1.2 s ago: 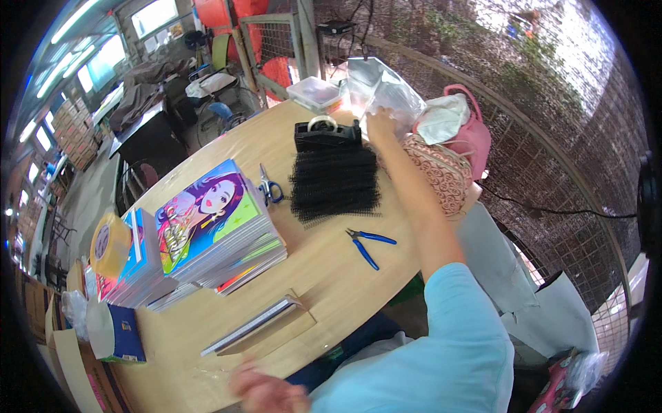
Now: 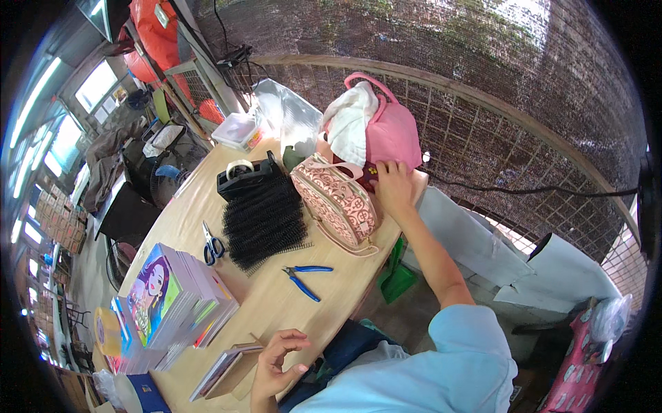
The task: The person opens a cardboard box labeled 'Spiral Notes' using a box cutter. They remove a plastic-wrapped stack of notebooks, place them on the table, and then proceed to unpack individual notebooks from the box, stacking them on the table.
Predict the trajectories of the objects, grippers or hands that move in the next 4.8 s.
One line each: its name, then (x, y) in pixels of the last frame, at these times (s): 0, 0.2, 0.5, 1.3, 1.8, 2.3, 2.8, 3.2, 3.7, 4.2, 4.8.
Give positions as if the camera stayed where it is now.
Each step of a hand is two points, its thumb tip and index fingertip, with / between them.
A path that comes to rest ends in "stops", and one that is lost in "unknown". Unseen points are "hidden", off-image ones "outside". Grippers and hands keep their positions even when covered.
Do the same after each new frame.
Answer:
smartphone in dark red case: (370, 177) hidden hidden hidden (376, 205) (371, 191) stops
left hand: (312, 369)/(308, 345) (317, 363)/(313, 337) (317, 365)/(314, 338) (368, 229)/(312, 206) (364, 229)/(303, 210) (337, 316)/(301, 300) (325, 339)/(293, 329) stops
right hand: (375, 179)/(381, 167) (363, 189)/(365, 177) (347, 187)/(340, 178) (343, 186)/(335, 180) (357, 195)/(359, 167) (381, 178)/(381, 168) (402, 200)/(395, 191) (371, 184)/(359, 180) (381, 190)/(360, 192) (380, 191)/(362, 193) (390, 195)/(370, 196)

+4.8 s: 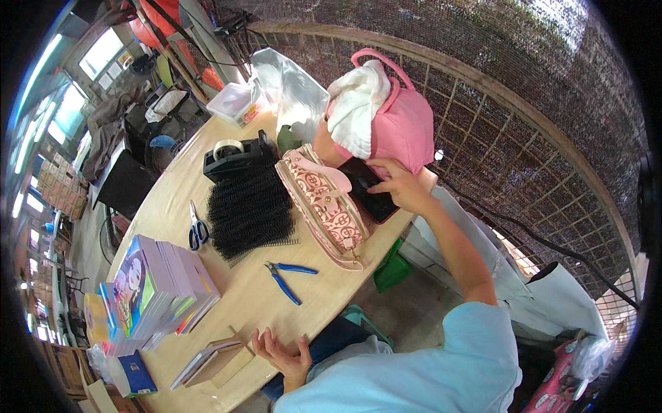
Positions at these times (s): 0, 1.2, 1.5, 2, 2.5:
right hand: (392, 194)/(369, 194) (406, 189)/(394, 183) (406, 192)/(393, 187) (412, 194)/(397, 198) (404, 187)/(389, 179)

